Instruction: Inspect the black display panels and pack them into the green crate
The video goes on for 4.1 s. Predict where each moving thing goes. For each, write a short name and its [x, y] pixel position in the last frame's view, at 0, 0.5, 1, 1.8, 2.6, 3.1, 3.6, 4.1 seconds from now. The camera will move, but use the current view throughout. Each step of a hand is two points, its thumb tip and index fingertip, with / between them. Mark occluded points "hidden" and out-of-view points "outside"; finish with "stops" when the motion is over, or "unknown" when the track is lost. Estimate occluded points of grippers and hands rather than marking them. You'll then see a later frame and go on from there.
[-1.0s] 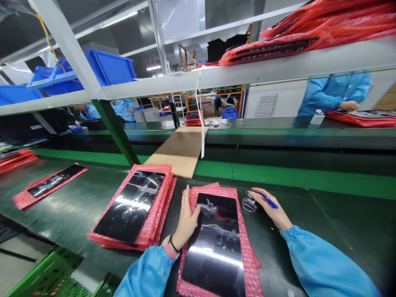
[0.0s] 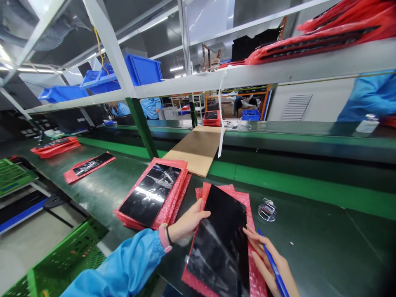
black display panel: [220, 243] [153, 191] [148, 189] stops
black display panel: hidden [228, 238] [228, 238] [228, 238] [228, 238] [229, 234] [240, 220] [248, 194]
red bubble-wrap sleeve: [221, 246] [159, 195] [155, 194] [151, 194] stops
blue pen: [273, 266] [274, 259] [286, 269] [271, 263] [277, 254] [277, 253] [337, 269] [379, 258]
left hand: [213, 213]/[213, 201] [149, 177]/[154, 170] [146, 176]/[144, 177] [208, 237]/[211, 223] [214, 218]/[211, 217] [227, 219]/[226, 211] [227, 201]/[224, 187] [232, 180]/[228, 167]
right hand: [253, 249]/[249, 236] [252, 245]/[247, 231] [269, 239]/[252, 228] [241, 245]/[253, 260] [245, 237]/[254, 251] [248, 237]/[253, 250] [280, 225]/[270, 214] [285, 203]/[291, 214]

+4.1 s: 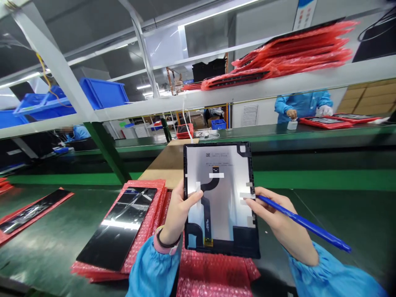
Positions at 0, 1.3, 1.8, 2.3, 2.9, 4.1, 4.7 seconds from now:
black display panel: [220, 199] [238, 212] [241, 206] [238, 201] [201, 177] [207, 218] [210, 220]
blue pen: [303, 223] hidden hidden [317, 236] [265, 226] [294, 235] [262, 240]
left hand: [204, 189]/[199, 178] [219, 221]/[239, 210] [208, 216]/[212, 218] [173, 179]/[175, 179] [152, 185]/[155, 183] [160, 179]/[165, 182] [170, 195]/[177, 193]

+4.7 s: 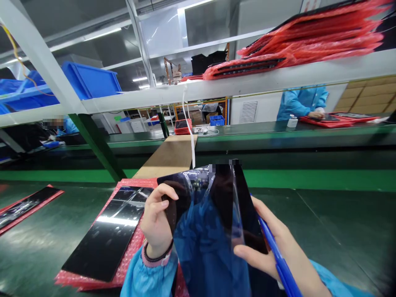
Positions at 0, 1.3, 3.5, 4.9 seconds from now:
black display panel: [213, 231] [245, 228] [240, 233] [203, 263]
blue pen: [278, 260] [303, 218] [295, 200] [271, 217]
left hand: [167, 202]/[175, 200] [222, 245]/[179, 203] [195, 192]/[199, 172] [179, 243]/[176, 233]
right hand: [233, 244]/[237, 192] [269, 205]/[291, 197] [262, 187]/[275, 180] [253, 205]/[255, 200]

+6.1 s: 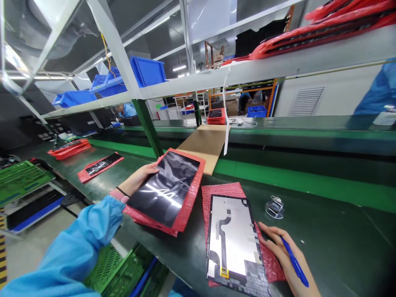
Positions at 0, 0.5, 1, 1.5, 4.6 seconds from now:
black display panel: [235, 241] [235, 241] [235, 241] [235, 241] [286, 205]
red bubble-wrap sleeve: [172, 191] [163, 189] stops
blue pen: [295, 261] [312, 278] [279, 266] [277, 265] outside
left hand: [164, 172]/[168, 166] [157, 170]/[158, 163] [212, 235]/[214, 223] [211, 219]/[210, 211] [206, 162]/[209, 163]
right hand: [267, 237]/[267, 228] [272, 236]/[260, 240] [245, 249]/[257, 264] [247, 249]/[261, 265] [365, 236]/[303, 195]

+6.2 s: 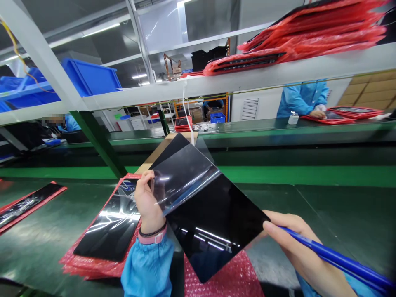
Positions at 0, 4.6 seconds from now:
black display panel: [207, 206] [247, 233]
blue pen: [334, 257] [280, 194]
right hand: [264, 218]/[256, 216] [264, 187]/[275, 179]

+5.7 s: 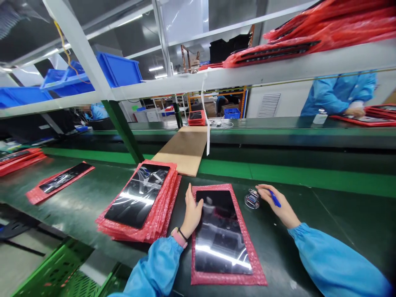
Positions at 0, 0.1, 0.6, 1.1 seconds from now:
black display panel: [220, 229] [219, 230] [219, 231] [184, 210]
red bubble-wrap sleeve: [223, 233] [223, 233] [222, 233] [187, 213]
blue pen: [274, 198] [282, 217] [268, 224] [268, 224]
left hand: [200, 201]/[191, 186] [196, 212]/[188, 196] [196, 217]/[198, 221] [171, 185]/[173, 175]
right hand: [259, 192]/[257, 188] [270, 209]/[265, 198] [249, 231]/[246, 216] [200, 207]/[208, 190]

